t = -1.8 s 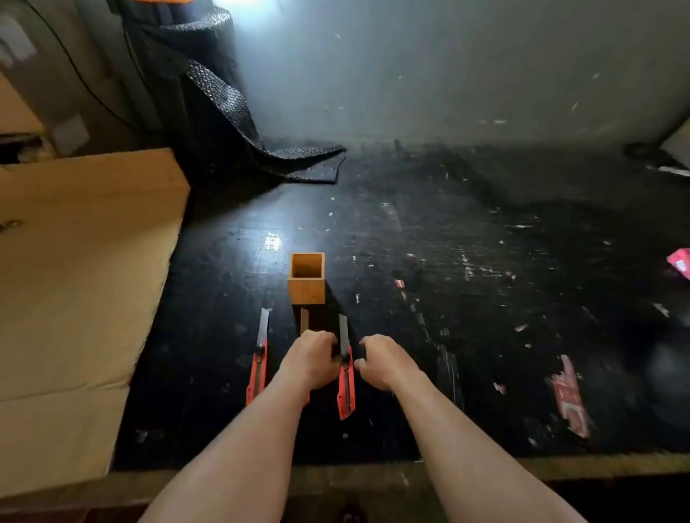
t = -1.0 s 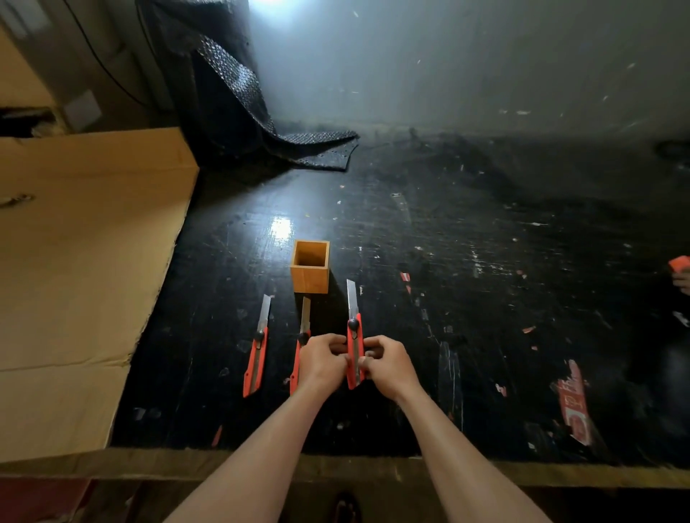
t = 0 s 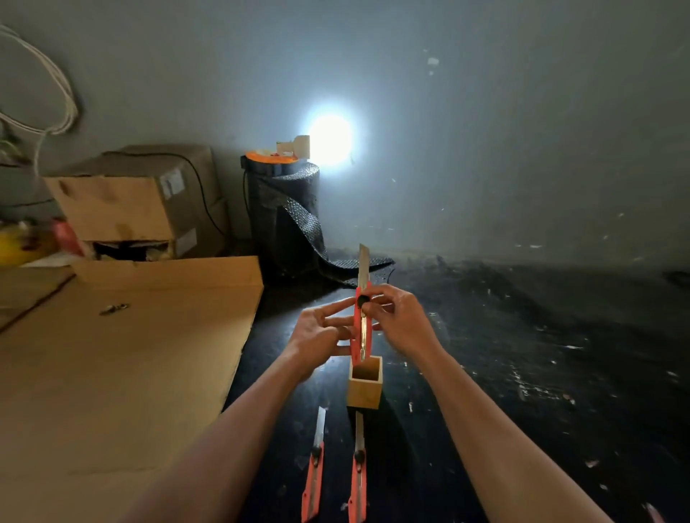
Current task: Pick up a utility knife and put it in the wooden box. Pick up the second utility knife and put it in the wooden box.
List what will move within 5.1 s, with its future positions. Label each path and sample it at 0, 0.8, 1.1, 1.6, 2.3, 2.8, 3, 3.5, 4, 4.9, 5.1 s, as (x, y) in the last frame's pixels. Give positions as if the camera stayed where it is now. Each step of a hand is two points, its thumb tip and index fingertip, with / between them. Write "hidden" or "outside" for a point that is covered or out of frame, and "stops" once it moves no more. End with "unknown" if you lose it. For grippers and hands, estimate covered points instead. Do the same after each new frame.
red utility knife: (362, 318) (357, 298) (360, 294) (361, 287) (358, 295) (370, 317) (378, 315) (373, 336) (373, 345) (373, 353) (373, 353)
left hand: (349, 336)/(356, 303) (353, 310)/(354, 283) (354, 307)/(355, 278) (355, 301)/(356, 273) (352, 316)/(358, 281) (363, 335)/(368, 307) (362, 343)/(356, 321) (370, 374)/(354, 347) (368, 371)/(357, 347) (357, 464)/(362, 455) (351, 478)/(358, 463)
right hand: (365, 302)/(359, 293) (360, 327)/(356, 311) (357, 321)/(362, 303) (360, 315)/(364, 301) (353, 325)/(364, 323) (375, 313)/(376, 300) (379, 315)/(381, 310) (370, 338)/(374, 341) (379, 347)/(377, 345) (362, 477)/(362, 468) (360, 492)/(362, 472)

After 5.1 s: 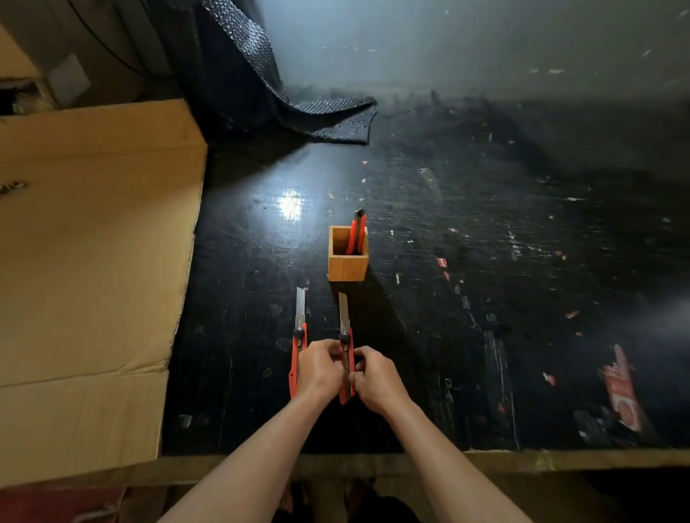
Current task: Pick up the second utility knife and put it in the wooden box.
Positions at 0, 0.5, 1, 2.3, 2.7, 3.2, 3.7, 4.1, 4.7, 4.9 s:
red utility knife: (346, 350) (350, 321) (351, 216) (364, 135) (372, 132) (375, 133) (372, 132) (370, 142) (360, 188) (354, 199)
left hand: (339, 360)/(346, 345) (344, 334)/(348, 314) (337, 244)/(344, 209) (350, 154)/(356, 111) (354, 147)/(360, 107) (360, 150)/(364, 109) (358, 147)/(359, 109) (357, 159)/(361, 121) (341, 198)/(337, 179) (344, 231)/(329, 212)
right hand: (350, 371)/(350, 351) (356, 347)/(355, 324) (360, 248)/(358, 226) (368, 177)/(367, 165) (369, 177)/(376, 158) (365, 177)/(378, 152) (375, 179)/(369, 152) (362, 182)/(376, 170) (365, 170)/(365, 154) (356, 185)/(357, 181)

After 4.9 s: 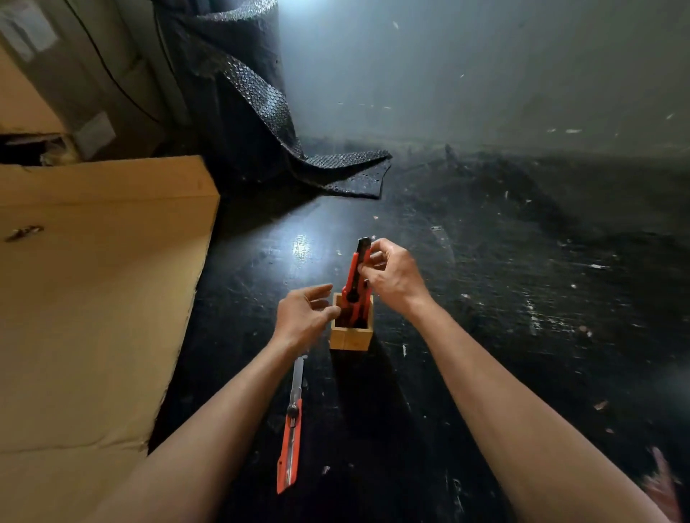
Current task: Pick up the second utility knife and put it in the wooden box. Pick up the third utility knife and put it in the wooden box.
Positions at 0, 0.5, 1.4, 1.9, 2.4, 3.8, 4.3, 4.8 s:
red utility knife: (357, 276) (344, 296) (344, 304) stops
red utility knife: (291, 429) (291, 429) (291, 429) (289, 434) (302, 366) (364, 244) (361, 239) (365, 233)
left hand: (345, 309)/(331, 285) (344, 330)/(336, 302) (288, 399)/(285, 377) (283, 451)/(291, 427) (291, 385)/(296, 358) (344, 259)/(362, 210) (347, 257)/(356, 212) (353, 250)/(361, 204)
right hand: (359, 263)/(361, 258) (347, 279)/(348, 280) (309, 379)/(313, 368) (282, 450)/(288, 432) (299, 387)/(305, 362) (367, 256)/(364, 239) (366, 282)/(362, 263) (359, 279)/(359, 257)

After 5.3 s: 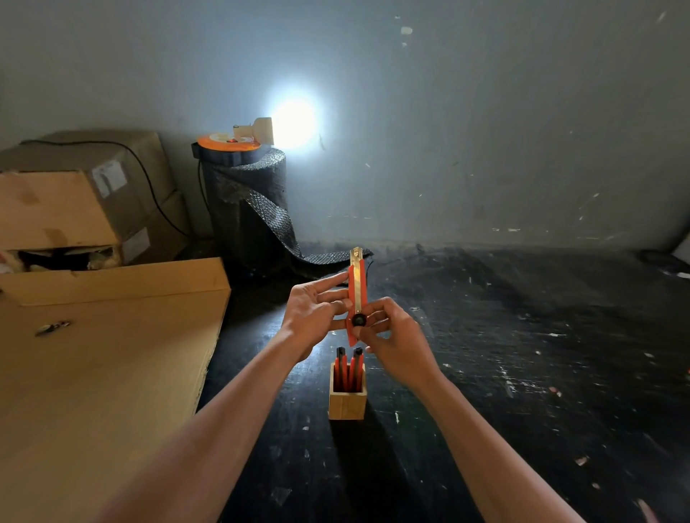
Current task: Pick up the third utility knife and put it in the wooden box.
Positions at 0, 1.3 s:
red utility knife: (357, 295) (362, 340)
left hand: (349, 307)/(352, 276) (346, 374)/(328, 349)
right hand: (354, 326)/(360, 314) (361, 338)/(364, 336)

